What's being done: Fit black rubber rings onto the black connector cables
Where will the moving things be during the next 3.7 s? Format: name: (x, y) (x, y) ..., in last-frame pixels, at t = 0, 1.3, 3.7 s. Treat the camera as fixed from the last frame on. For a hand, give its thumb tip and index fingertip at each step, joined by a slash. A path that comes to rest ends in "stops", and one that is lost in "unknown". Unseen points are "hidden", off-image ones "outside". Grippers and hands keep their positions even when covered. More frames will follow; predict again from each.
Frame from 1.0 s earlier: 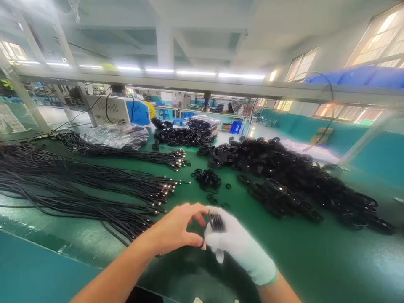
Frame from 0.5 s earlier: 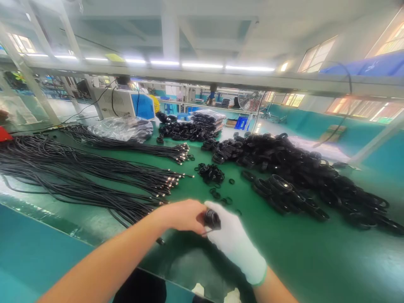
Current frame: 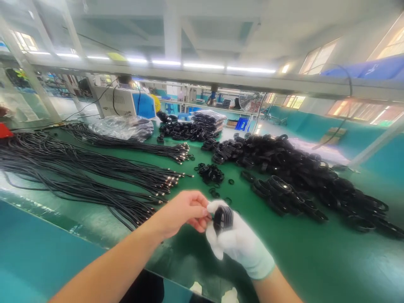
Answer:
black connector cable: (222, 219) (207, 217) hidden
left hand: (209, 213)/(209, 211) (196, 211)/(208, 205) (129, 179)/(129, 175)
right hand: (220, 242)/(210, 210) (204, 233)/(199, 206) unknown

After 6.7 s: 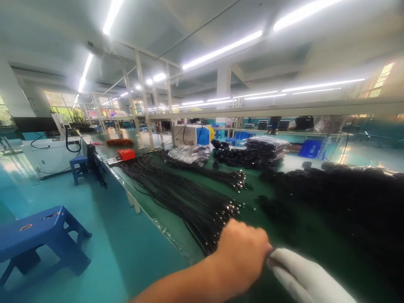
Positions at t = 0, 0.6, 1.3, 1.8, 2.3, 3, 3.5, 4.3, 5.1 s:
black connector cable: (270, 252) (295, 270) (328, 270) (309, 270) (347, 270) (319, 283) (328, 270) (324, 265) (329, 270)
left hand: (274, 251)/(266, 250) (288, 245)/(285, 252) (281, 273)/(276, 280) (293, 235)/(288, 241) unknown
right hand: (273, 258)/(273, 269) (287, 246)/(262, 263) outside (316, 257)/(280, 245) (344, 243)/(327, 240) (335, 268)/(288, 240) (332, 247)/(316, 244) (323, 238)/(312, 233) (328, 252)/(296, 229)

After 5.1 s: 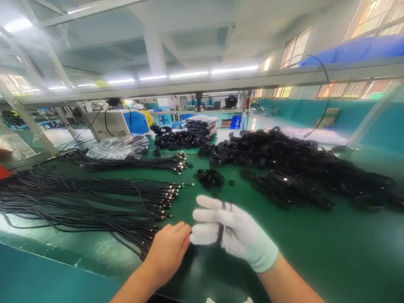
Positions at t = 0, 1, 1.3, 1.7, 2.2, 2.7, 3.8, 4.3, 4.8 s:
black connector cable: (222, 229) (223, 226) (215, 226) (201, 271) (223, 217) (205, 235) outside outside (216, 261)
right hand: (220, 215)/(204, 202) (220, 208)/(206, 198) (206, 218)/(199, 207) (193, 259)/(177, 263) (223, 197)/(214, 189) (196, 225)/(186, 217) outside (212, 280)/outside (209, 272)/(181, 272)

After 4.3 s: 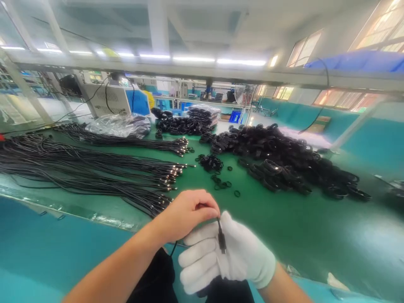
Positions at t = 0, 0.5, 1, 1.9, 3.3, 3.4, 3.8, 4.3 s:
black connector cable: (220, 234) (223, 208) (222, 196) (207, 208) (204, 239) (210, 222) (205, 234) (197, 248)
left hand: (215, 213)/(218, 220) (215, 201)/(219, 208) unknown
right hand: (223, 215)/(188, 246) (221, 210)/(197, 213) (214, 183)/(203, 184) (206, 194)/(197, 194) (201, 232)/(194, 232) unknown

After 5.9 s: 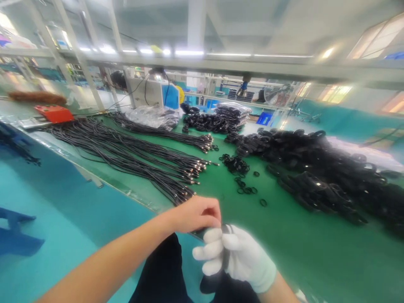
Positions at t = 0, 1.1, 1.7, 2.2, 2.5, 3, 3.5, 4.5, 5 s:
black connector cable: (226, 249) (229, 236) (237, 245) (235, 229) (233, 219) (232, 217) (228, 220) (262, 189) (266, 190)
left hand: (219, 224)/(219, 225) (217, 227)/(225, 225) (226, 225)/(245, 229) (224, 215)/(240, 220) (222, 207)/(239, 212) (223, 202)/(231, 196) (218, 208)/(224, 203) (227, 185)/(227, 186) (244, 183)/(241, 186)

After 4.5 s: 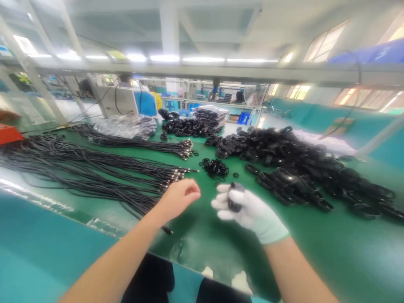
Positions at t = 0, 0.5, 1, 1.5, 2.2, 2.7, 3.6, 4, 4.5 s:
black connector cable: (235, 199) (241, 196) (231, 198) (224, 203) (213, 212) (218, 202) (218, 207) (218, 208) (214, 199)
left hand: (201, 198)/(202, 198) (221, 191)/(217, 196) (214, 196)/(211, 206) (199, 227)/(204, 227) (212, 230)/(211, 216) (206, 207)/(211, 212) (209, 198)/(224, 198) (210, 196)/(222, 197) (209, 201)/(210, 200)
right hand: (227, 198)/(220, 194) (235, 190)/(230, 187) (235, 204)/(220, 196) (219, 219)/(213, 203) (209, 224)/(207, 194) (212, 213)/(210, 197) (210, 227)/(206, 212) (208, 226)/(205, 211) (209, 209)/(213, 191)

